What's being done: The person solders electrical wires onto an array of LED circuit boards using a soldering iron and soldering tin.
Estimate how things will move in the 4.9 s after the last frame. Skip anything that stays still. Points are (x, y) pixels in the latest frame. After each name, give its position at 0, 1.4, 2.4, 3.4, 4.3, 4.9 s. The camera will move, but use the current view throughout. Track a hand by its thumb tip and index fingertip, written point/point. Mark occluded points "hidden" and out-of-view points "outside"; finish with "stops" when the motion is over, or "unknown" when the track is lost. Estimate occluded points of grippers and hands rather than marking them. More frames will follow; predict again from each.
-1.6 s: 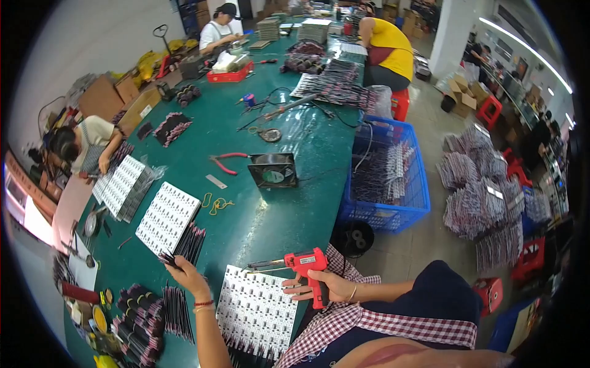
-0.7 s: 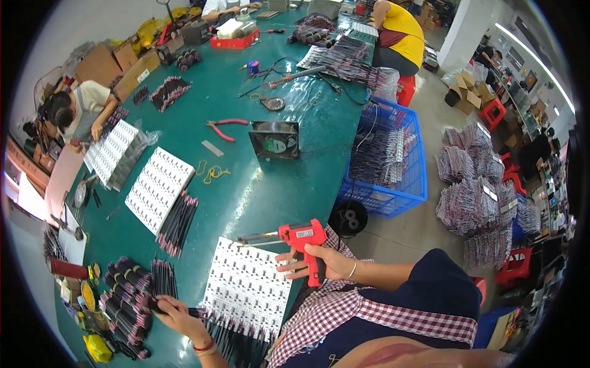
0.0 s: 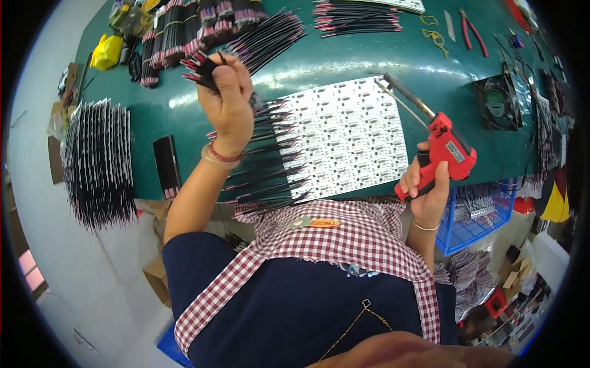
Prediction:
red soldering gun: (444, 141) (381, 127) (389, 130) (389, 135) (400, 142) (417, 147)
handful of black wires with red tips: (218, 80) (290, 93) (289, 93) (289, 93) (290, 93) (224, 84)
left hand: (223, 66)/(234, 62) (297, 97)/(284, 99) (298, 96)/(283, 98) (298, 96)/(286, 97) (301, 98)/(290, 96) (225, 66)/(232, 59)
right hand: (449, 161)/(422, 145) (375, 150)/(373, 157) (381, 153)/(379, 161) (381, 158)/(376, 150) (391, 162)/(382, 153) (411, 167)/(396, 156)

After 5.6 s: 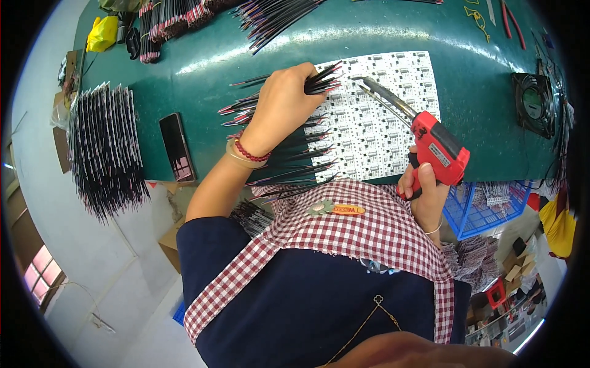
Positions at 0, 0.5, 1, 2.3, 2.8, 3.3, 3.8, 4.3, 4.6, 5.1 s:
red soldering gun: (433, 140) (427, 134) (420, 137) (422, 141) (425, 147) (421, 146) (428, 148) (417, 150) (416, 151) (431, 153)
handful of black wires with red tips: (309, 85) (315, 81) (316, 81) (319, 80) stops
left hand: (323, 89)/(307, 84) (328, 84)/(312, 80) (326, 83)/(313, 84) (331, 84)/(318, 79) (330, 84)/(317, 81) (332, 85)/(323, 76) stops
right hand: (421, 162)/(412, 147) (416, 158)/(406, 151) (408, 160)/(403, 156) (408, 164)/(405, 170) (405, 171)/(406, 169) (405, 170)/(407, 168) (414, 167)/(408, 164) (399, 174)/(401, 174) (398, 172)/(400, 173) (417, 172)/(412, 153)

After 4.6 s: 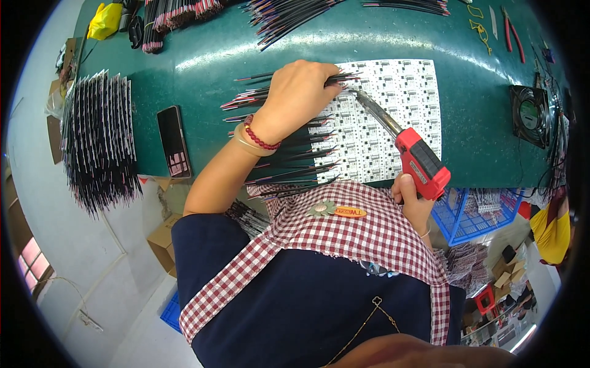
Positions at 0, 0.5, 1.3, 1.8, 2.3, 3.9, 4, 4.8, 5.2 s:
red soldering gun: (416, 155) (430, 158) (428, 164) (417, 161) (416, 162) (420, 163) (421, 164) (429, 171) (421, 170)
handful of black wires with red tips: (326, 80) (328, 80) (322, 95) stops
left hand: (338, 87)/(330, 78) (337, 86)/(328, 78) (335, 98)/(324, 93) (334, 98)/(325, 93) (334, 98)/(327, 93) stops
right hand: (397, 176)/(399, 177) (417, 176)/(411, 158) (415, 183)/(408, 166) (403, 181)/(400, 170) (401, 182)/(401, 178) (404, 183)/(402, 184) (405, 183)/(403, 180) (411, 187)/(405, 185) (404, 189)/(403, 174)

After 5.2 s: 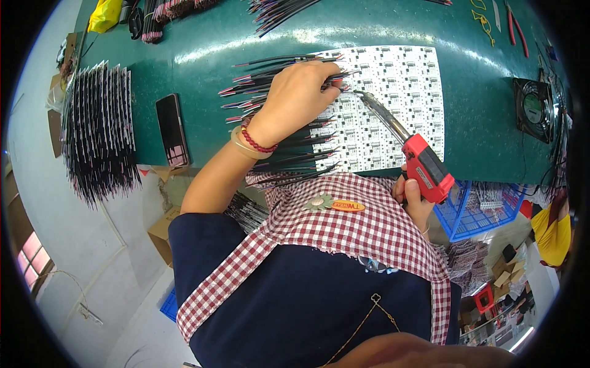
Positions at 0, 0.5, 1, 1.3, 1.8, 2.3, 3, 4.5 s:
red soldering gun: (422, 160) (418, 162) (433, 165) (435, 169) (424, 170) (421, 170) (417, 167) (426, 170)
handful of black wires with red tips: (324, 80) (325, 81) (326, 81) (304, 74) (325, 99) (323, 100) (326, 97) (330, 94)
left hand: (335, 89)/(330, 82) (335, 86)/(329, 80) (336, 88)/(329, 78) (318, 72)/(316, 63) (338, 103)/(328, 96) (340, 102)/(324, 101) (341, 99)/(324, 102) (342, 100)/(328, 97)
right hand: (405, 180)/(404, 164) (400, 179)/(397, 180) (417, 182)/(413, 161) (418, 186)/(415, 164) (409, 189)/(406, 168) (405, 188)/(403, 167) (401, 186)/(400, 173) (410, 189)/(407, 175)

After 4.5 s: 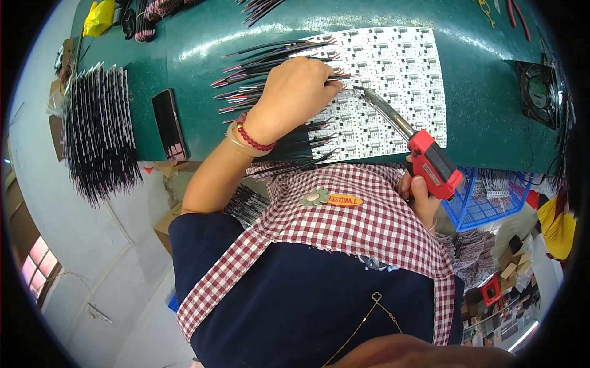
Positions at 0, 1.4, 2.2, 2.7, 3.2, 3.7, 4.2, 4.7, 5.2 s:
red soldering gun: (429, 156) (433, 162) (442, 164) (433, 165) (427, 165) (434, 168) (428, 170) stops
handful of black wires with red tips: (325, 79) (327, 77) (312, 109) (325, 105) (327, 99) (328, 98) (330, 100) stops
left hand: (338, 85)/(324, 82) (338, 84)/(322, 82) (327, 108)/(322, 101) (337, 104)/(326, 98) (343, 102)/(325, 103) (343, 103)/(324, 104) (342, 106)/(329, 100) (342, 107)/(330, 101) (340, 108)/(335, 98)
right hand: (413, 177)/(409, 163) (416, 181)/(414, 159) (427, 184)/(422, 158) (420, 187)/(415, 166) (412, 185)/(408, 179) (416, 188)/(412, 181) (412, 190)/(411, 179) stops

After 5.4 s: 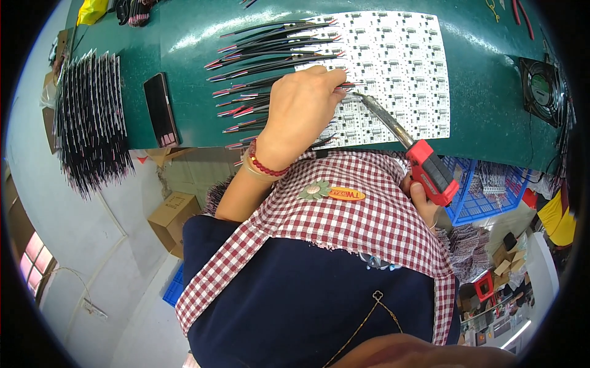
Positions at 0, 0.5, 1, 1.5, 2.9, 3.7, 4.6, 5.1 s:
red soldering gun: (426, 165) (430, 166) (425, 164) (443, 168) (424, 170) (435, 169) (434, 173) (427, 175)
handful of black wires with red tips: (331, 87) (332, 88) (333, 87) (326, 89) (328, 101) (330, 99) stops
left hand: (341, 94)/(335, 84) (342, 93)/(335, 84) (342, 92)/(336, 82) (337, 89)/(332, 82) (342, 102)/(327, 102) (340, 103)/(327, 100) (341, 105)/(333, 98) (343, 106)/(335, 98)
right hand: (408, 184)/(408, 175) (410, 185)/(409, 178) (408, 182)/(407, 174) (428, 185)/(416, 183) (407, 189)/(406, 180) (421, 188)/(412, 189) (418, 193)/(413, 183) (408, 196)/(408, 183)

